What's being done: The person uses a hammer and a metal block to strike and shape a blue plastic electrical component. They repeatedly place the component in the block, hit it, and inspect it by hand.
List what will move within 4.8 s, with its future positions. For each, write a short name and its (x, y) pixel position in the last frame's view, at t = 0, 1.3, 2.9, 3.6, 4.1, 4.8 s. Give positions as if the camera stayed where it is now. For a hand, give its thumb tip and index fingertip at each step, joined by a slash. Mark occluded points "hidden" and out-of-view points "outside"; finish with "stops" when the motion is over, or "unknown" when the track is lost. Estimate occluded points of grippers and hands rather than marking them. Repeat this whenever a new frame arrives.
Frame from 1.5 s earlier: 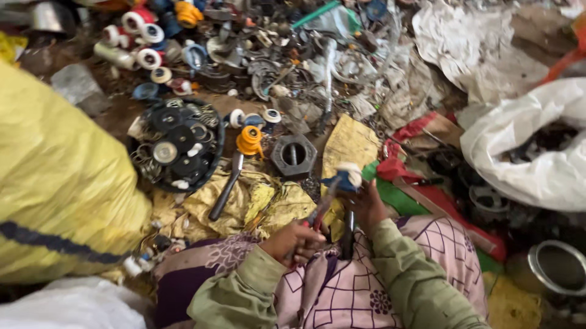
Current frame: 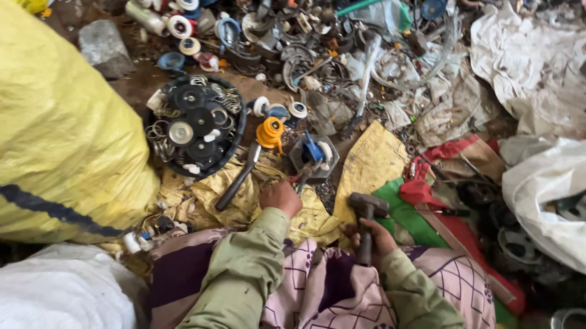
blue plastic component with white cap: (316, 151) (303, 152) (302, 150) (316, 135) (336, 153) (313, 148)
hammer with dark handle: (367, 224) (375, 179) hidden (348, 211) (347, 208) (522, 235)
red-handled pliers: (301, 181) (295, 179) (298, 175) (305, 167) (317, 178) (306, 173)
left hand: (295, 193)/(292, 184) (290, 179)/(290, 182) (287, 175)/(283, 177) (315, 185)/(305, 185) (313, 190)/(304, 181) (304, 191)/(293, 184)
right hand: (360, 218)/(347, 223) (368, 188)/(373, 209) outside (337, 221)/(339, 240) (339, 224)/(346, 249) outside/(535, 220)

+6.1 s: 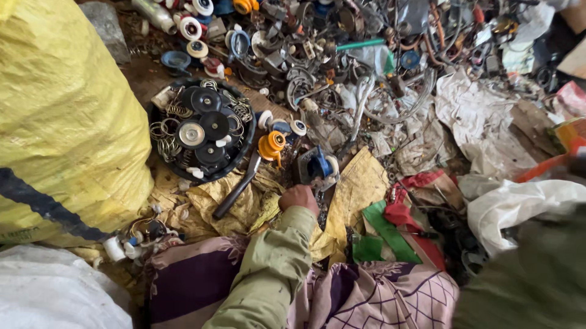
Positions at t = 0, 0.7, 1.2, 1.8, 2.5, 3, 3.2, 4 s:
blue plastic component with white cap: (322, 164) (328, 163) (324, 207) (324, 207) (302, 207) (374, 227) (394, 245) (417, 293)
hammer with dark handle: hidden (453, 213) (551, 267) (352, 230) (344, 233) stops
red-handled pliers: (311, 186) (308, 175) (299, 179) (286, 185) (266, 171) (265, 175) (266, 182) outside
left hand: (309, 194)/(304, 199) (315, 192)/(302, 186) (313, 229)/(301, 218) (291, 200)/(277, 214) (280, 170)/(279, 172) (275, 169)/(274, 151) (275, 178)/(272, 155) outside
right hand: outside/(555, 178) (458, 223)/(428, 240) (561, 285)/(486, 272) (344, 246)/(344, 254) (300, 210)/(304, 189) (393, 226)/(380, 214) (421, 247)/(396, 231) (435, 279)/(413, 270)

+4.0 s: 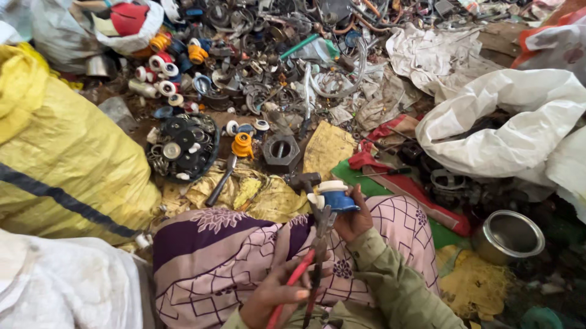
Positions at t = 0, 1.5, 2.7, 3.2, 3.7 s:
blue plastic component with white cap: (335, 196) (325, 209) (315, 203) (315, 209) (320, 216)
red-handled pliers: (313, 256) (305, 257) (294, 249) (291, 253) (288, 249)
left hand: (298, 292)/(312, 268) (299, 282)/(286, 271) (296, 264)/(290, 259) (299, 272)/(291, 272) (291, 281)/(290, 285)
right hand: (361, 187)/(340, 185) (336, 203)/(321, 195) (319, 209)/(313, 191) (335, 200)/(310, 194) (328, 207)/(314, 205)

